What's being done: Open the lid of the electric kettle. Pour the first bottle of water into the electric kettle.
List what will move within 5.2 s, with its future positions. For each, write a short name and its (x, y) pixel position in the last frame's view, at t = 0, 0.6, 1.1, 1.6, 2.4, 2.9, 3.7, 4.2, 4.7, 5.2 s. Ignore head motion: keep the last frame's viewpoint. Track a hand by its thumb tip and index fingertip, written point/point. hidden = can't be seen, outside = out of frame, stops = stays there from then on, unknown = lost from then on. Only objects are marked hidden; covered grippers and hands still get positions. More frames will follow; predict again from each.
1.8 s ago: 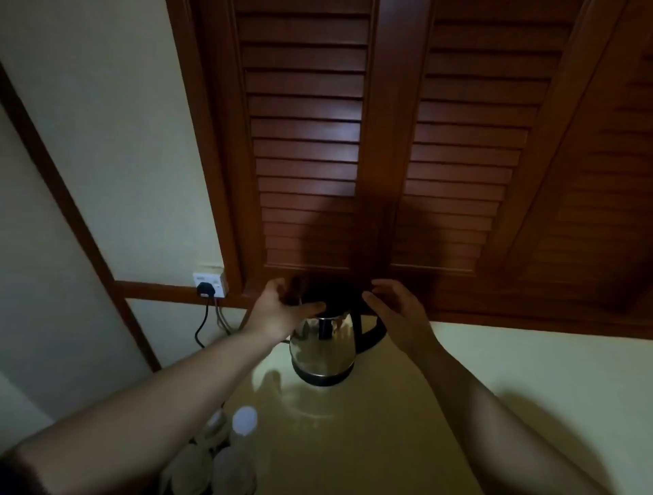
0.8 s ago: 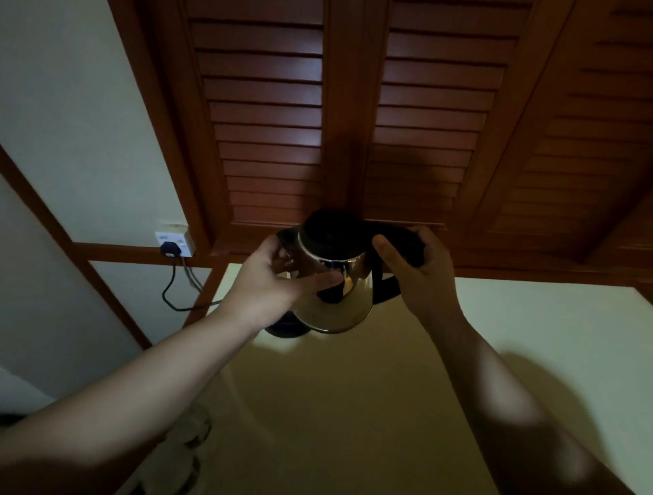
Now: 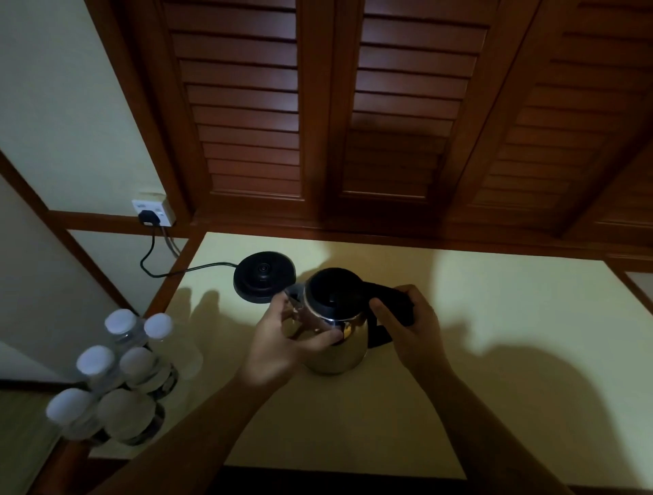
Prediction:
clear water bottle with blue label: (133, 416) (133, 416) (133, 416) (133, 416) (133, 416) (133, 416) (204, 423) (309, 408) (317, 413) (319, 405)
white bottle cap: (115, 406) (115, 406) (115, 406) (115, 406) (115, 406) (115, 406) (191, 407) (307, 396) (315, 395) (315, 394)
left hand: (340, 338)/(311, 294) (330, 347)/(300, 284) (330, 356)/(313, 299) (333, 356)/(301, 294) (226, 360)/(221, 316) (100, 432)/(118, 390) (192, 415)/(211, 386) (308, 404)/(329, 376) (329, 404)/(317, 373) (326, 417)/(331, 370)
right hand: (373, 297)/(384, 297) (319, 324)/(326, 278) (331, 302)/(336, 282) (375, 293)/(403, 268) (259, 355)/(277, 294) (138, 442)/(160, 384) (192, 438)/(223, 396) (293, 418)/(306, 381) (300, 423)/(312, 384) (303, 424)/(311, 390)

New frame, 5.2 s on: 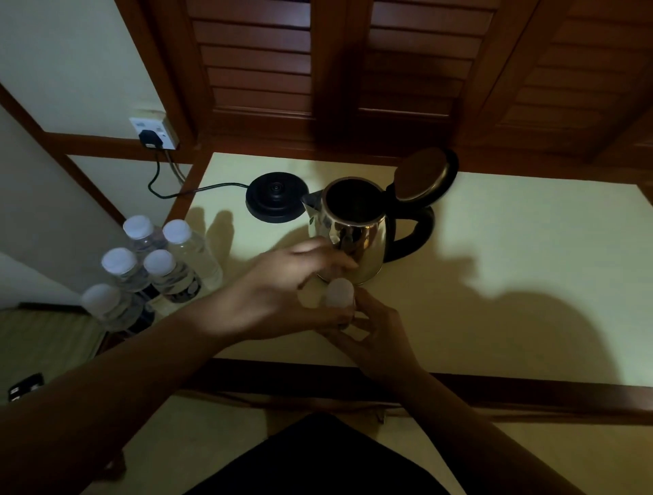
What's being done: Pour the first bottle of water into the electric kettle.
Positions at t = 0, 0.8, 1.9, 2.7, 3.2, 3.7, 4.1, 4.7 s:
clear water bottle with blue label: (340, 310) (337, 309) (327, 280) (292, 189) (294, 180) (295, 178) (291, 177) (289, 172)
white bottle cap: (340, 291) (285, 315) hidden hidden (300, 325) stops
left hand: (352, 310)/(355, 270) (299, 326)/(298, 303) (327, 308)/(324, 273) (310, 203)/(310, 173) (309, 199)/(307, 162) (306, 197)/(309, 152) (303, 196)/(310, 152) (299, 191)/(311, 147)
right hand: (325, 324)/(333, 295) (319, 326)/(334, 287) (349, 269)/(399, 231) (342, 258)/(393, 223) stops

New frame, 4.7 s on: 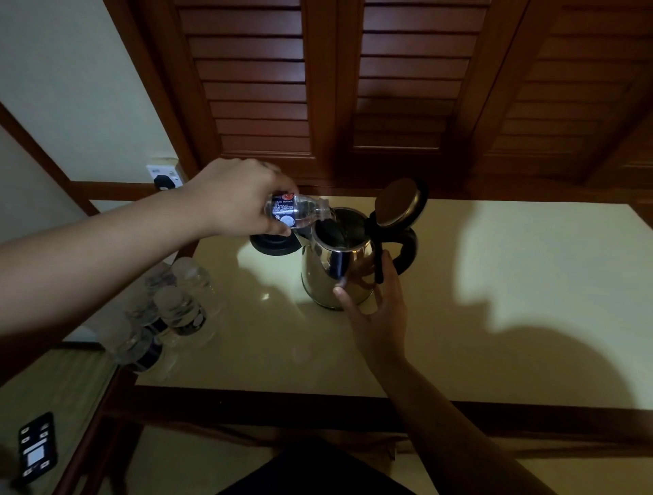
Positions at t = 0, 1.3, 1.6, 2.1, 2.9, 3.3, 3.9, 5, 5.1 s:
clear water bottle with blue label: (285, 210) (284, 205) (284, 205) (286, 203) (294, 203) (303, 205) (309, 207) (342, 337) (344, 336)
left hand: (294, 227)/(304, 188) (290, 218)/(304, 175) (292, 218)/(304, 174) (289, 217)/(303, 173) (285, 213)/(312, 180) (289, 197)/(310, 189) (288, 194)/(305, 193) (337, 362)/(337, 322) (335, 360)/(336, 314)
right hand: (337, 286)/(383, 251) (338, 287)/(384, 251) (338, 287)/(383, 252) (338, 289)/(382, 252) (337, 288)/(383, 252) (338, 289)/(381, 251) (338, 287)/(383, 251) (335, 358)/(346, 308) (335, 357)/(346, 313)

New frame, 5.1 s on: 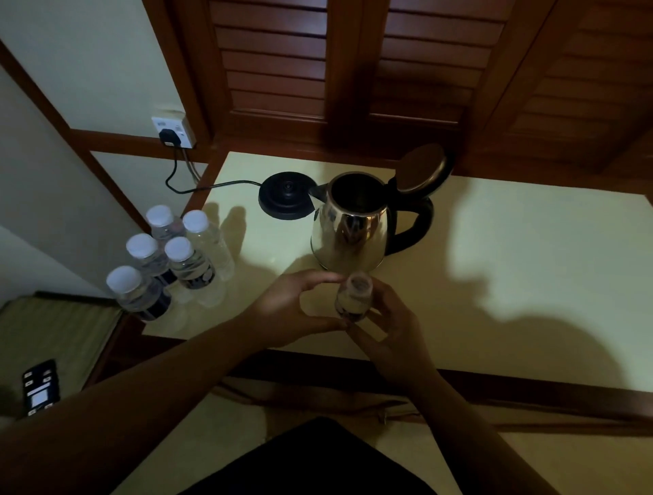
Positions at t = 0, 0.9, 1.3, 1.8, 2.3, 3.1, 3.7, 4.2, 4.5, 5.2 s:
clear water bottle with blue label: (354, 300) (362, 303) (360, 307) (396, 305) (440, 313) (562, 312) outside outside outside outside
white bottle cap: hidden (374, 281) (380, 280) (424, 278) (470, 268) (649, 258) outside outside outside outside
left hand: (343, 323)/(347, 278) (378, 290)/(380, 269) (398, 293)/(360, 275) (427, 294)/(407, 284) (479, 268)/(438, 271) (647, 272)/(594, 269) (607, 227)/(588, 198) (595, 230)/(571, 206) (593, 229)/(571, 206) (568, 252)/(557, 227)
right hand: (344, 320)/(357, 278) (355, 320)/(370, 277) (356, 322)/(369, 276) (393, 321)/(401, 276) (443, 333)/(441, 277) (573, 332)/(565, 290) outside outside outside (618, 269)/(621, 249)

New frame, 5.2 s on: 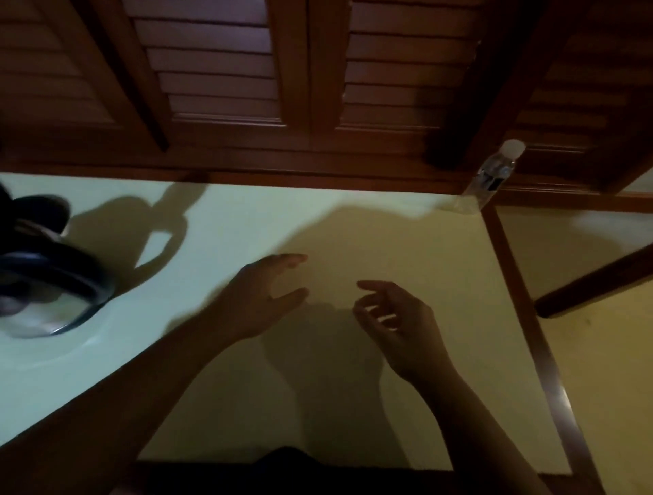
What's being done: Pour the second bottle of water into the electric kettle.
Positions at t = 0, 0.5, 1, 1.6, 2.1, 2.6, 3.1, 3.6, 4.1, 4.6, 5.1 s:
clear water bottle with blue label: outside outside outside outside outside outside outside (11, 374) (15, 369) (4, 370) (4, 374)
left hand: (306, 290)/(307, 255) outside/(8, 382) outside outside outside outside outside outside outside outside outside
right hand: (357, 309)/(357, 285) (104, 366)/(92, 356) outside outside outside outside outside outside outside outside outside

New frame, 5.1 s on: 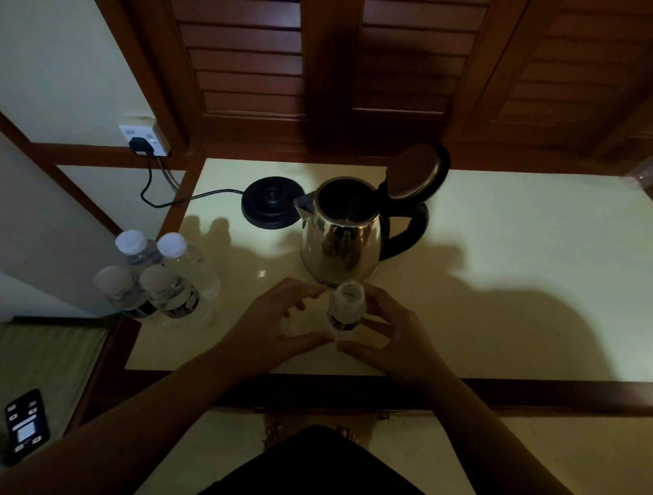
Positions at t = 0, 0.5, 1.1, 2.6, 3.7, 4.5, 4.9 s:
clear water bottle with blue label: (346, 310) (336, 299) (292, 215) (297, 194) (294, 191) (295, 188) (296, 185)
left hand: (330, 337)/(327, 288) (347, 319)/(342, 281) (309, 231)/(302, 189) (315, 211)/(317, 170) (308, 212)/(309, 180) (313, 209)/(324, 158) (312, 205)/(326, 157)
right hand: (341, 341)/(351, 285) (354, 272)/(392, 231) (340, 268)/(394, 226) stops

